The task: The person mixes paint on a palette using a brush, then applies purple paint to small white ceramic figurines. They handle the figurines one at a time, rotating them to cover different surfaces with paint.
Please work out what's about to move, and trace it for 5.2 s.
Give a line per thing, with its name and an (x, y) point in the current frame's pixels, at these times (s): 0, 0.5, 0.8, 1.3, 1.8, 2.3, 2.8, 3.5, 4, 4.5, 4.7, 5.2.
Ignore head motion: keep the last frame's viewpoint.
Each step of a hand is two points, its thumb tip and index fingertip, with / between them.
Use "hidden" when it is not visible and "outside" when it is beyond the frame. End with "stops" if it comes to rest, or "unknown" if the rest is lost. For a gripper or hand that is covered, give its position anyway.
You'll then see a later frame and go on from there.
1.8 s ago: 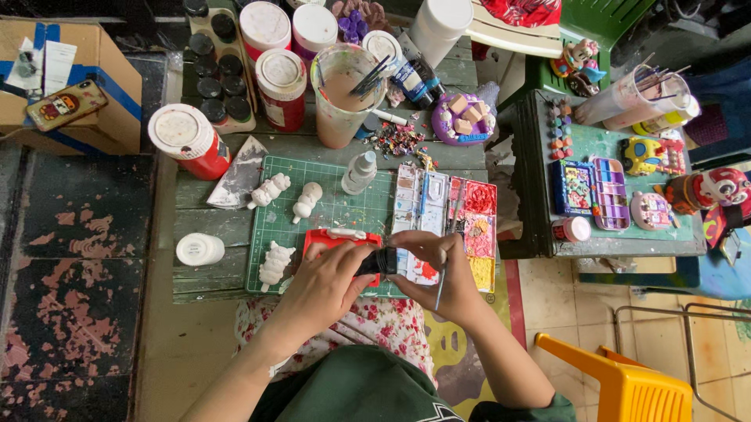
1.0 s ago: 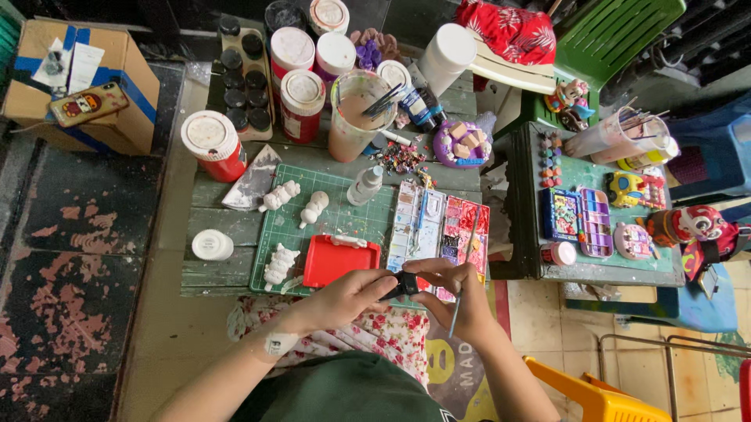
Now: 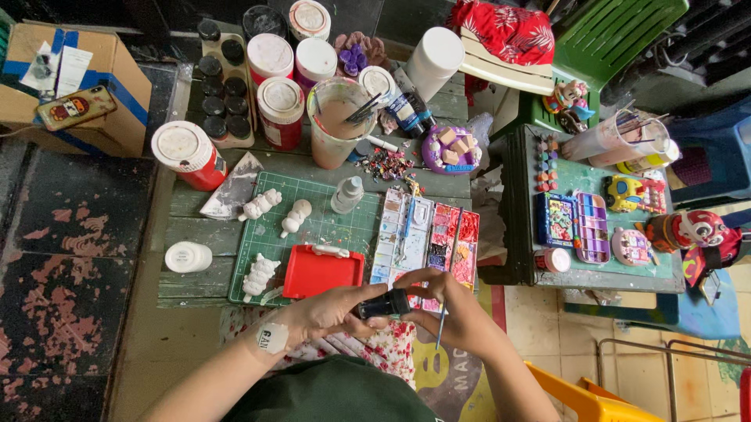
small black-capped paint jar: (383, 306) (382, 293) (359, 271) (198, 20) (201, 22) (190, 30) (194, 32) (213, 51) stops
thin blue-handled paintbrush: (444, 307) (439, 282) (436, 287) (490, 260) (469, 249) (450, 242) (438, 249) (456, 290) (442, 266) (429, 293) (423, 301) (421, 338)
white ceramic stacked-animal figurine with pointed ears: (259, 275) (259, 275) (259, 275) (259, 275) (259, 275) (259, 275) (259, 275) (259, 275) (259, 275) (252, 291) (296, 305) (332, 345)
left hand: (382, 287)/(386, 321) (385, 311)/(380, 282) (351, 279)/(355, 253) outside outside/(213, 18) outside/(206, 41) (219, 34)/(201, 16) (198, 46)/(186, 14) (262, 288)/(240, 267) (267, 296)/(249, 274) (296, 325)/(297, 290) (321, 357)/(338, 327)
right hand: (407, 317)/(435, 298) (398, 297)/(418, 281) (423, 279)/(433, 276) (528, 274)/(491, 263) (503, 258)/(470, 254) (490, 253)/(455, 251) (474, 263)/(445, 263) (457, 292)/(451, 290) (443, 267)/(437, 262) (438, 292)/(422, 290) (426, 299)/(418, 298) (429, 335)/(416, 334)

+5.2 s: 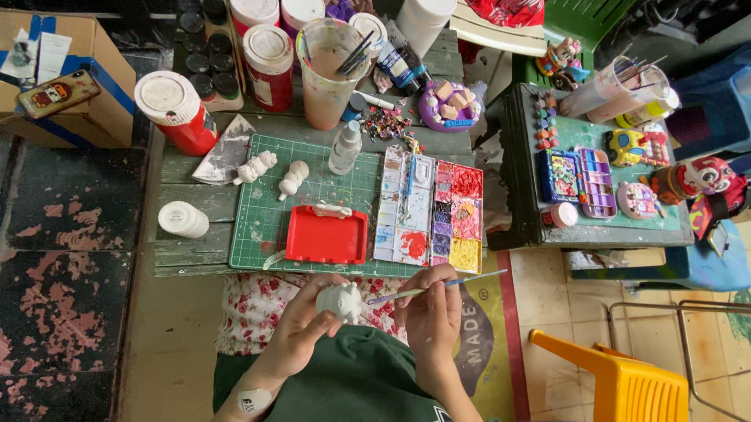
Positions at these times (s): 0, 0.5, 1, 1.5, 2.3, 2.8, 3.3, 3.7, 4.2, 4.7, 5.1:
thin blue-handled paintbrush: (434, 286) (448, 286) (455, 301) (459, 347) (463, 347) (473, 337) (466, 340) (468, 338) (471, 324) (467, 324) (471, 311)
white ceramic stacked-animal figurine with pointed ears: (341, 301) (354, 315) (354, 316) (349, 309) (346, 307) (345, 308) (344, 304) (345, 304) (346, 304) (348, 305) (352, 308)
left hand: (331, 312)/(346, 284) (348, 327)/(358, 295) (353, 333)/(360, 297) (347, 324)/(354, 291) (355, 321)/(349, 288) (355, 321)/(345, 288) (356, 316)/(343, 282) (357, 314)/(343, 281) (360, 314)/(346, 282) (363, 318)/(349, 285) (365, 321)/(354, 286)
right hand: (441, 282)/(428, 284) (451, 283)/(437, 288) (456, 298)/(441, 300) (444, 336)/(427, 331) (443, 334)/(428, 330) (457, 329)/(446, 320) (448, 330)/(437, 321) (449, 328)/(437, 323) (452, 314)/(441, 309) (445, 312)/(436, 308) (446, 303)/(440, 306)

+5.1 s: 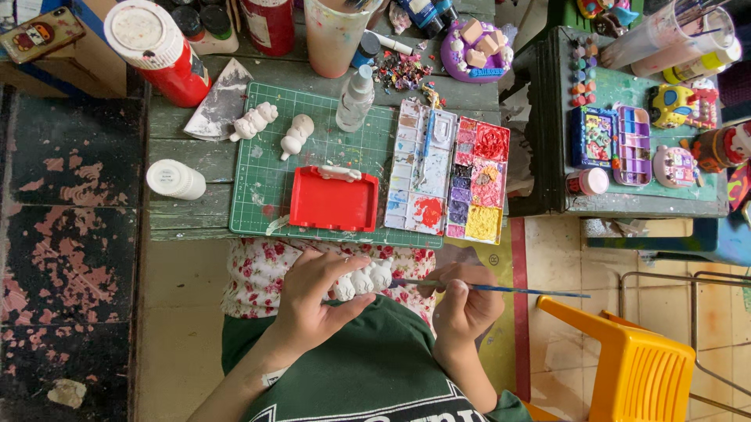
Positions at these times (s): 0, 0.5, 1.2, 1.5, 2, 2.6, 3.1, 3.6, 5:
thin blue-handled paintbrush: (489, 288) (493, 284) (499, 297) (495, 314) (496, 308) (507, 273) (493, 285) (497, 288) (465, 274)
white ceramic stacked-animal figurine with pointed ears: (360, 280) (360, 281) (366, 287) (364, 287) (364, 286) (373, 287) (373, 289) (373, 290) (364, 276)
left hand: (374, 294)/(363, 258) (374, 296)/(363, 261) (367, 301)/(372, 270) (367, 300)/(371, 268) (367, 300)/(371, 268) (380, 302)/(373, 271) stops
right hand: (463, 279)/(454, 281) (469, 279)/(458, 280) (493, 296)/(474, 284) (475, 310)/(463, 292) (475, 300)/(457, 293) (487, 270)/(481, 269) (466, 274)/(459, 271) (471, 277)/(463, 276) (457, 272)/(460, 267)

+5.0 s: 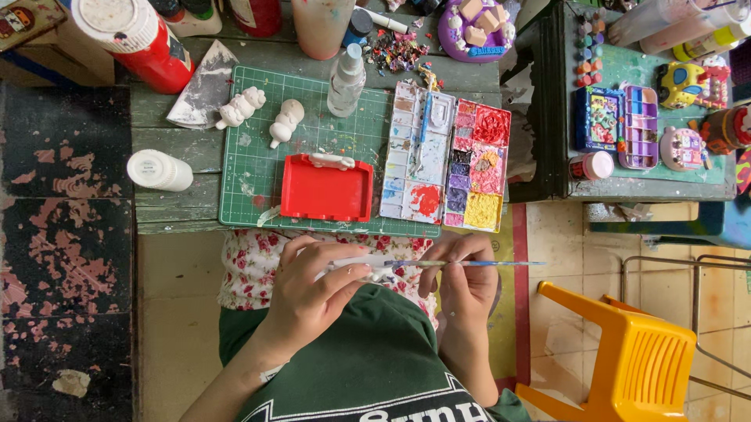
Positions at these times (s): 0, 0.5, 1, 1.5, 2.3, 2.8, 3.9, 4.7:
thin blue-handled paintbrush: (462, 264) (500, 236) (504, 237) (502, 230) (534, 247) (472, 267) (479, 273) (478, 255)
white ceramic stacked-animal figurine with pointed ears: (358, 268) (349, 260) (357, 259) (360, 261) (370, 259) (366, 261) (373, 263) (366, 275)
left hand: (362, 280)/(362, 268) (346, 270)/(337, 256) (351, 271)/(344, 254) (353, 274)/(346, 255) (356, 270)/(356, 258) (353, 273)/(354, 260) (360, 275)/(361, 262) (368, 281)/(356, 260)
right hand: (454, 262)/(457, 257) (510, 231)/(496, 228) (512, 225)/(499, 225) (500, 223)/(505, 220) (534, 246)/(541, 246) (499, 261)/(477, 263) (501, 268)/(483, 265) (508, 251)/(486, 252)

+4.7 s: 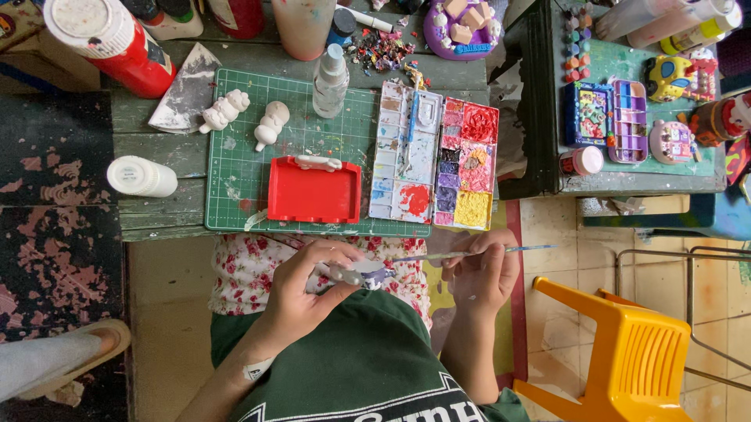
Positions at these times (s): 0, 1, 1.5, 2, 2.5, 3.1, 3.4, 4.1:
thin blue-handled paintbrush: (468, 253) (471, 296) (466, 305) (474, 294) (465, 281) (460, 280) (467, 282) (455, 291)
white ceramic stacked-animal figurine with pointed ears: (356, 277) (345, 265) stops
left hand: (358, 283)/(346, 262) (350, 284)/(337, 252) stops
right hand: (498, 249)/(477, 251) (488, 310)/(475, 287) (481, 309)/(465, 289) (491, 302)/(474, 281) (485, 285)/(465, 272) (472, 281)/(456, 268) (484, 286)/(465, 270) (466, 298)/(440, 282)

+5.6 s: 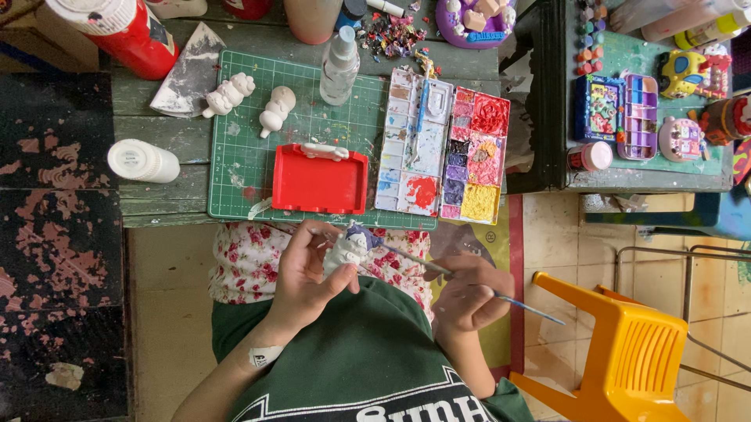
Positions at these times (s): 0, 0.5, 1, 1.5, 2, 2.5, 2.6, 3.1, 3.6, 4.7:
thin blue-handled paintbrush: (468, 282) (465, 271) (464, 274) (464, 274) (461, 274) (444, 298) (451, 298) (447, 298) (456, 290) (452, 294)
left hand: (352, 267)/(344, 240) (345, 254)/(351, 232) (342, 255)/(354, 235) (336, 251)/(361, 238) (335, 247)/(363, 239) (337, 241)/(360, 238) (337, 240)/(359, 238) (338, 240)/(359, 231) (342, 243)/(357, 232) (341, 245)/(348, 233)
right hand: (492, 291)/(474, 272) (482, 278)/(471, 264) (476, 277)/(466, 265) (471, 282)/(465, 264) (469, 278)/(460, 261) (446, 290)/(434, 285) (447, 291)/(435, 283) (442, 290)/(434, 281) (451, 283)/(442, 276) (445, 287)/(439, 275)

